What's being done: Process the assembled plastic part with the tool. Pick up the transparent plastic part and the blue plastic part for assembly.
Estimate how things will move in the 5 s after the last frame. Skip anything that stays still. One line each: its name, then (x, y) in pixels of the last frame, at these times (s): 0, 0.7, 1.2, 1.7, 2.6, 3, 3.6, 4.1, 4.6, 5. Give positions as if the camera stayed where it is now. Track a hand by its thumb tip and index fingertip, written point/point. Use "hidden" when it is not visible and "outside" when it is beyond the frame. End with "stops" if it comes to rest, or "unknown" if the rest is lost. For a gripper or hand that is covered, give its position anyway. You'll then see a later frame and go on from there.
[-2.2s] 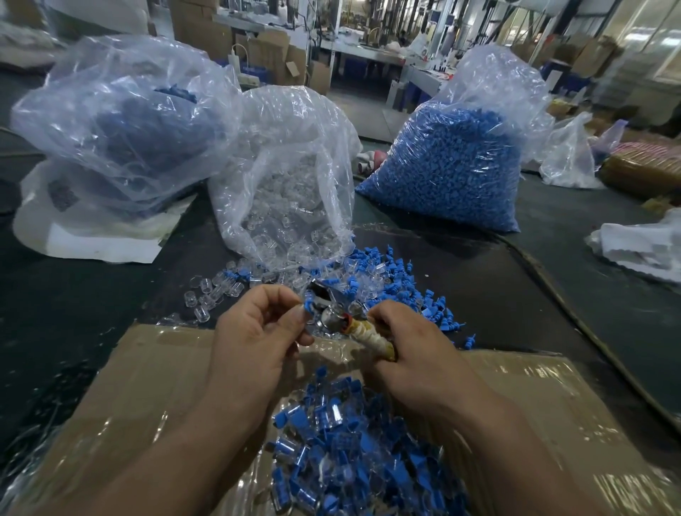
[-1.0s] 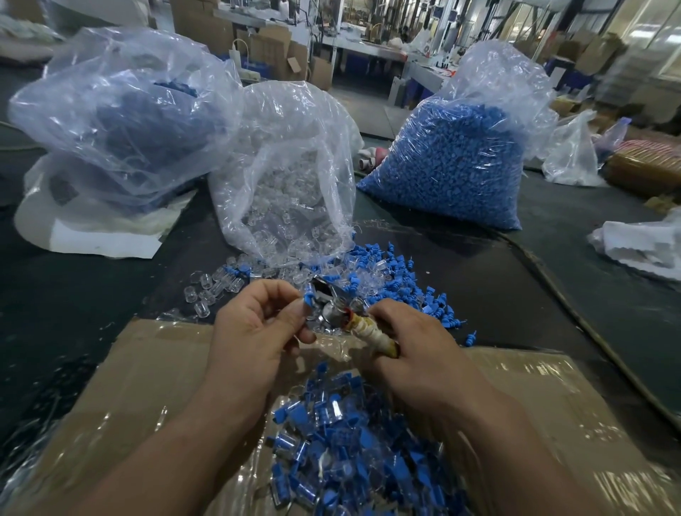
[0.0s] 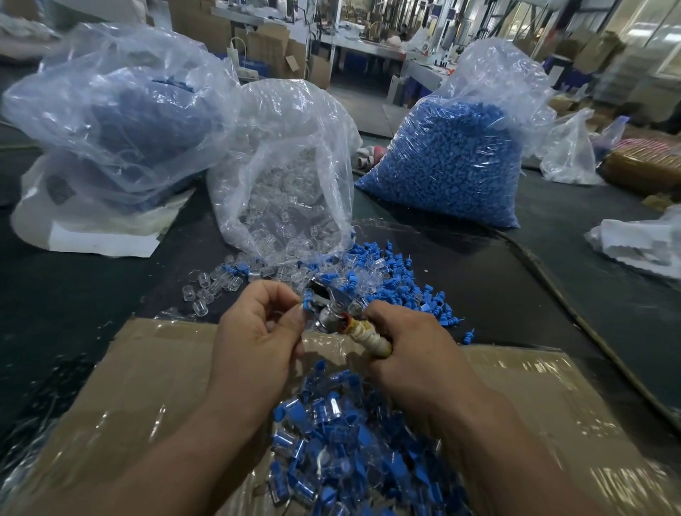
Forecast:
pliers with wrapped handle: (358, 323) (369, 320) (379, 346) (383, 364) (390, 372) stops
assembled blue and clear part: (306, 301) (301, 295) (357, 378) hidden hidden hidden hidden hidden hidden hidden
transparent plastic part: hidden hidden hidden hidden (297, 320) (307, 315) (305, 289) (314, 304) (324, 317) (328, 323)
blue plastic part: hidden hidden hidden hidden hidden hidden (395, 318) (394, 316) (350, 320) (336, 317)
left hand: (302, 309)/(304, 309) (297, 300)/(301, 301) (354, 381)/(362, 363) (315, 325)/(328, 320) (295, 315)/(305, 306) (311, 322)/(321, 302) (298, 305)/(308, 286) (306, 319)/(314, 302) (318, 325)/(322, 309) (329, 326)/(329, 314)
right hand: (349, 350)/(353, 335) (362, 346)/(358, 323) (372, 379)/(367, 336) (387, 399)/(371, 335) (412, 307)/(414, 313) (380, 320)/(376, 303) (382, 318)/(385, 316) (383, 321)/(379, 296) (337, 329)/(349, 323) (336, 323)/(337, 323)

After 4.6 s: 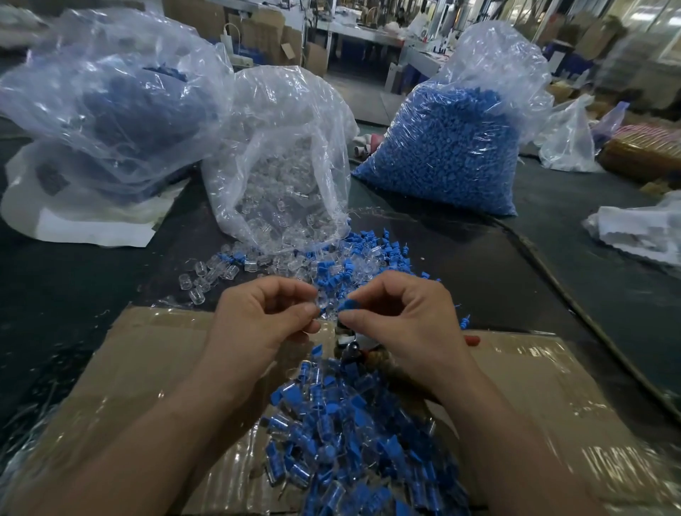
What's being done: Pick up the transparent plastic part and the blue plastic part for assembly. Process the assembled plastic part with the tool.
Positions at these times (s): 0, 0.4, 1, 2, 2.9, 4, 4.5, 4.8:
pliers with wrapped handle: (378, 356) (378, 356) (378, 356) (378, 356) (389, 356) (388, 300) (356, 304) (354, 307)
transparent plastic part: (320, 303) (324, 308) (327, 310) (325, 316) (313, 306) (308, 296) (300, 285) (300, 284)
blue plastic part: (346, 305) (332, 303) (333, 306) (331, 316) (318, 304) (311, 293) (302, 283) (302, 282)
left hand: (314, 311)/(317, 295) (325, 312)/(325, 300) (336, 317)/(333, 304) (328, 328)/(330, 318) (309, 318)/(311, 305) (306, 306)/(308, 297) (300, 294)/(301, 287) (301, 296)/(303, 286)
right hand: (333, 315)/(344, 308) (332, 309)/(333, 309) (324, 314)/(331, 321) (329, 321)/(323, 299) (404, 397)/(387, 328) (394, 326)/(390, 311) (355, 335)/(355, 302) (350, 340)/(351, 307)

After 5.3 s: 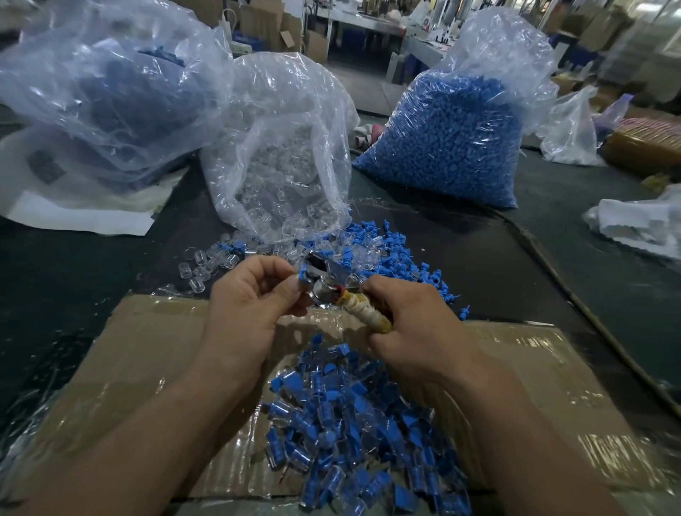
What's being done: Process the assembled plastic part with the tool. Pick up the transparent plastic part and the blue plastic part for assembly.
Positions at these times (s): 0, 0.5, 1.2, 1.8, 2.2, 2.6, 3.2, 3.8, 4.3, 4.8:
pliers with wrapped handle: (354, 300) (356, 297) (374, 322) (381, 336) (389, 341) stops
transparent plastic part: (300, 277) (299, 274) (360, 366) hidden hidden hidden hidden hidden hidden hidden
blue plastic part: (302, 275) (301, 270) (366, 368) hidden hidden hidden hidden hidden hidden hidden
transparent plastic part: hidden hidden hidden hidden (302, 301) (310, 289) (305, 281) (312, 281) (324, 294) (326, 302)
blue plastic part: hidden hidden hidden hidden hidden hidden (409, 297) (390, 271) (332, 294) (332, 299)
left hand: (301, 283)/(304, 277) (294, 279)/(297, 272) (362, 377)/(368, 370) (313, 305)/(331, 285) (303, 298)/(318, 291) (311, 288)/(323, 288) (305, 281)/(309, 285) (308, 284)/(314, 278) (323, 294)/(324, 292) (328, 304)/(330, 299)
right hand: (358, 329)/(362, 316) (358, 325)/(346, 290) (382, 349)/(365, 307) (375, 362)/(367, 305) (394, 295)/(396, 298) (421, 282)/(417, 285) (410, 295)/(403, 293) (386, 280)/(389, 270) (336, 299)/(339, 293) (319, 311)/(314, 281)

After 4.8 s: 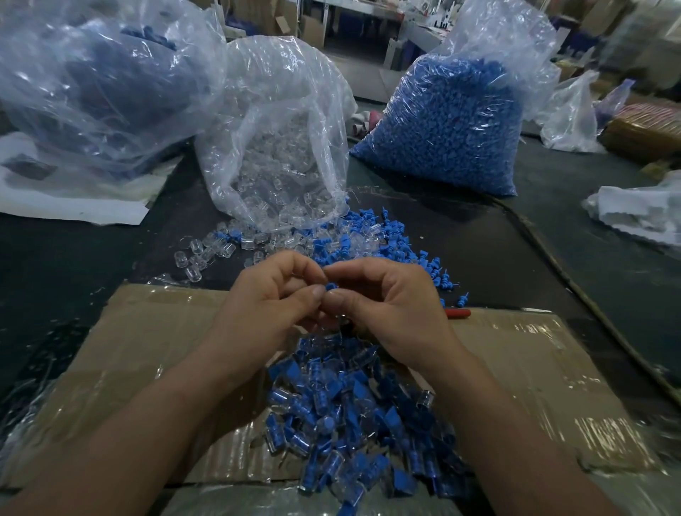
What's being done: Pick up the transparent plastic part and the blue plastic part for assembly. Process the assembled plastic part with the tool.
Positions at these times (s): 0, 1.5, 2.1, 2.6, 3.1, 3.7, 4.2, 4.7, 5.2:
pliers with wrapped handle: (455, 313) (455, 313) (386, 328) (385, 281) (357, 276) (352, 279) (353, 281) (352, 283) (372, 289)
transparent plastic part: (325, 289) (322, 288) (307, 273) (301, 267) (299, 259) (300, 259) (301, 260) (299, 259) (305, 260)
blue plastic part: (331, 286) (327, 285) (311, 270) (305, 263) (301, 256) (303, 257) (303, 257) (301, 257) (309, 258)
left hand: (327, 291)/(328, 285) (322, 297)/(323, 293) (303, 282)/(304, 274) (298, 275)/(300, 268) (297, 263)/(303, 257) (301, 265)/(304, 260) (300, 263)/(305, 261) (299, 264)/(301, 260) (303, 267)/(306, 264)
right hand: (318, 298)/(313, 268) (334, 300)/(335, 271) (386, 364)/(378, 303) (399, 305)/(393, 284) (366, 308)/(365, 273) (359, 317)/(360, 287) (358, 315)/(353, 288) (363, 313)/(357, 292) (376, 315)/(368, 279)

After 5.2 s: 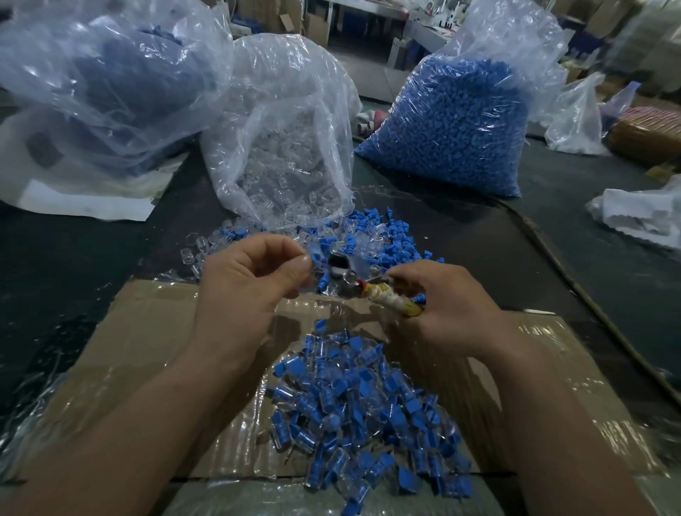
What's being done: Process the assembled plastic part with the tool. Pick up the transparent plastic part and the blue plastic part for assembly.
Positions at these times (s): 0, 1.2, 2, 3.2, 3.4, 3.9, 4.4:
pliers with wrapped handle: (379, 288) (387, 327) (394, 337) stops
transparent plastic part: hidden hidden (296, 266) (322, 275) (327, 278) (332, 286) (336, 286)
blue plastic part: hidden hidden hidden (391, 254) (358, 273) (339, 284) (341, 284)
left hand: (309, 265)/(312, 263) (304, 278)/(310, 232) (284, 258)/(302, 253) (318, 284)/(321, 274) (324, 286)/(326, 277) (333, 288)/(341, 277) (336, 291)/(347, 281)
right hand: (380, 314)/(372, 279) (380, 343)/(372, 304) (401, 287)/(403, 294) (388, 256)/(386, 253) (351, 281)/(352, 267) (331, 292)/(333, 282) (329, 295)/(328, 269)

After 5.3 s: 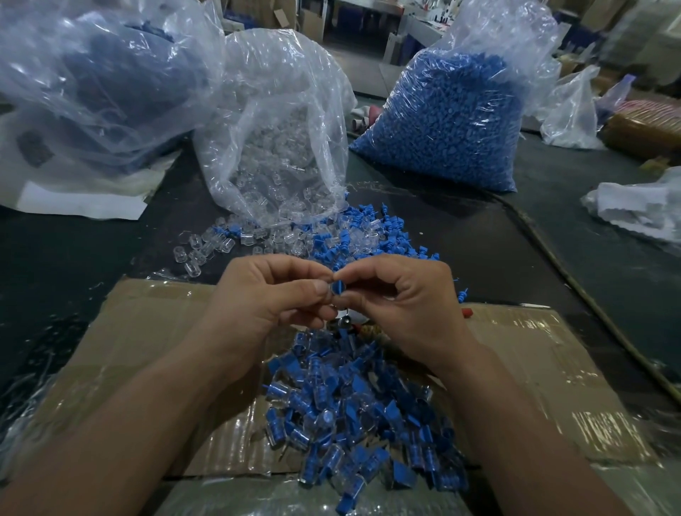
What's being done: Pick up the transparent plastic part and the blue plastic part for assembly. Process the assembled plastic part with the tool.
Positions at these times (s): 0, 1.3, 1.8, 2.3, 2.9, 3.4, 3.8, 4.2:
pliers with wrapped handle: (362, 328) (384, 321) (388, 267) (360, 273) (356, 278) (352, 278) (370, 277) (375, 305)
transparent plastic part: (331, 287) (313, 276) (306, 267) (304, 259) (302, 259) (300, 257) (299, 256) (356, 340)
blue plastic part: (337, 287) (317, 274) (310, 264) (306, 257) (304, 257) (302, 254) (302, 253) (360, 343)
left hand: (329, 297)/(339, 285) (312, 285)/(319, 275) (303, 276)/(305, 266) (305, 266)/(309, 258) (305, 263)/(306, 257) (302, 263)/(305, 257) (295, 261)/(301, 250) (355, 352)/(367, 333)
right hand: (332, 292)/(331, 269) (394, 347)/(376, 303) (396, 285)/(388, 264) (363, 301)/(361, 271) (353, 305)/(354, 291) (353, 303)/(356, 293) (372, 304)/(363, 273) (368, 329)/(365, 296)

